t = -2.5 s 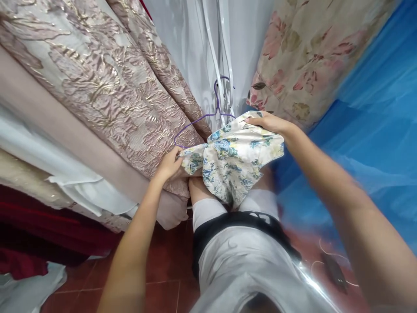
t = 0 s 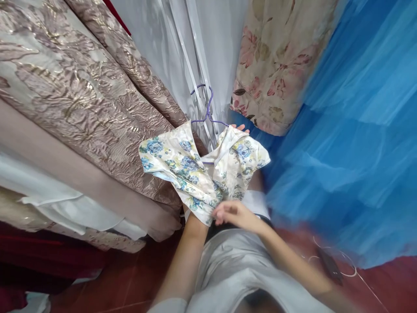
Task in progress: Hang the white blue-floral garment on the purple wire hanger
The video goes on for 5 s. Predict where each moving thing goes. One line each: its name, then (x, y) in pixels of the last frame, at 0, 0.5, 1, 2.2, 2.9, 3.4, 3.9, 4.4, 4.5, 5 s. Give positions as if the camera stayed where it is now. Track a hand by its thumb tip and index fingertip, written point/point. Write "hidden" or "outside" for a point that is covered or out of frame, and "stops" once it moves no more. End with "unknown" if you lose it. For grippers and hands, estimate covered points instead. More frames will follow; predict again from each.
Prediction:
white blue-floral garment: hidden (210, 170) (214, 168) (218, 169) (225, 158) (233, 156) (229, 165) (237, 170) (237, 172) (233, 193)
right hand: (215, 216)/(213, 218) (212, 182)/(217, 185) (218, 186)/(222, 192) (218, 132)/(223, 141) (223, 178)/(227, 182) (225, 175)/(224, 164) (243, 151)/(257, 136) (257, 146)/(257, 152) (256, 153)/(258, 159) (229, 200)/(233, 203)

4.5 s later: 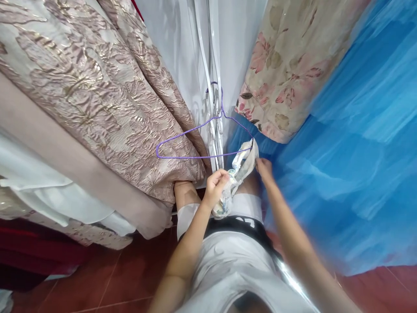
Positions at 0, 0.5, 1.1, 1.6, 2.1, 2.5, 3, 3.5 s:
white blue-floral garment: (237, 174) (233, 194) (257, 189) (222, 176) (213, 172) (211, 174) (215, 177) (234, 164)
left hand: (229, 175)/(227, 182) (240, 178)/(237, 184) (225, 192)/(221, 197) (175, 170)/(173, 171) (173, 138)/(179, 140) (161, 149)/(156, 153) (199, 137)/(199, 135) (198, 142)/(200, 144)
right hand: (256, 157)/(257, 163) (230, 201)/(232, 204) (277, 162)/(274, 167) (243, 143)/(246, 150) (235, 153)/(242, 160) (233, 154)/(239, 162) (232, 158)/(232, 166) unknown

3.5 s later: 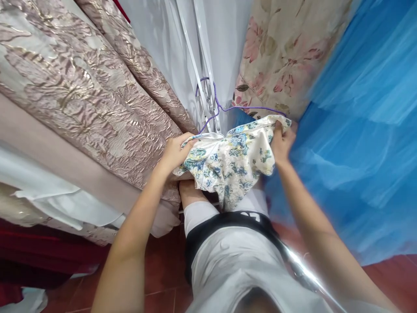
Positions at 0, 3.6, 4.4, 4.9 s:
white blue-floral garment: (233, 161) (204, 166) (210, 161) (207, 160)

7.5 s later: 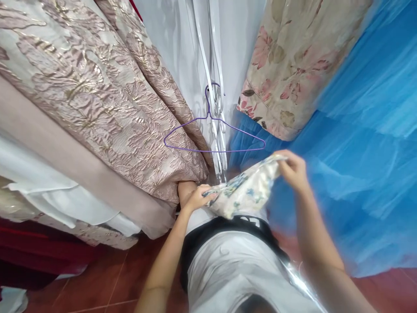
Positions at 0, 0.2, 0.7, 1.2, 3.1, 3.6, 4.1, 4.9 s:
white blue-floral garment: (244, 190) (244, 178) (219, 175) (218, 164) hidden hidden (214, 168) (222, 168)
purple wire hanger: (210, 123) (210, 123) (205, 121) (209, 121) hidden hidden (224, 122) (224, 122)
left hand: (218, 195)/(212, 199) (207, 189)/(202, 192) (169, 172)/(164, 177) (159, 151)/(162, 144) unknown
right hand: (277, 157)/(273, 160) (274, 127)/(274, 130) (228, 128)/(231, 132) (230, 129)/(234, 132) (232, 219)/(218, 223) (234, 214)/(222, 223) (229, 187)/(226, 192) (223, 192)/(227, 197)

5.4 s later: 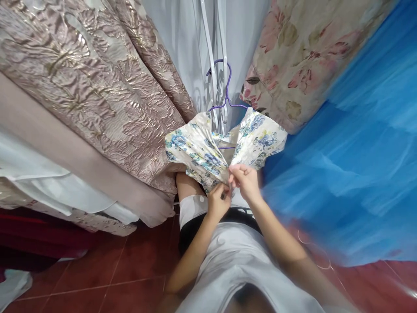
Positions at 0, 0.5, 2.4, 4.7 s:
white blue-floral garment: (225, 155) (224, 154) (258, 166) (234, 152)
left hand: (229, 190)/(230, 195) (232, 196)/(232, 198) (273, 174)/(271, 178) (183, 141)/(186, 142)
right hand: (229, 166)/(232, 177) (230, 115)/(230, 130) unknown

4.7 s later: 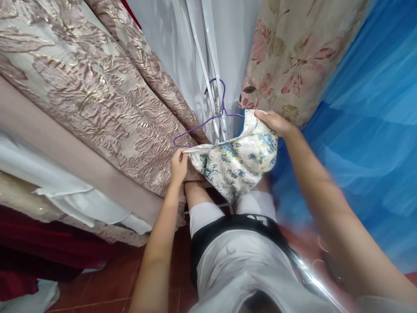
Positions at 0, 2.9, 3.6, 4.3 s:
white blue-floral garment: (236, 158) (214, 162) (212, 168) (209, 166)
purple wire hanger: (223, 116) hidden hidden (213, 121)
right hand: (252, 111)/(252, 123) (234, 193)/(232, 197) (237, 192)/(236, 192) (224, 181)/(225, 184)

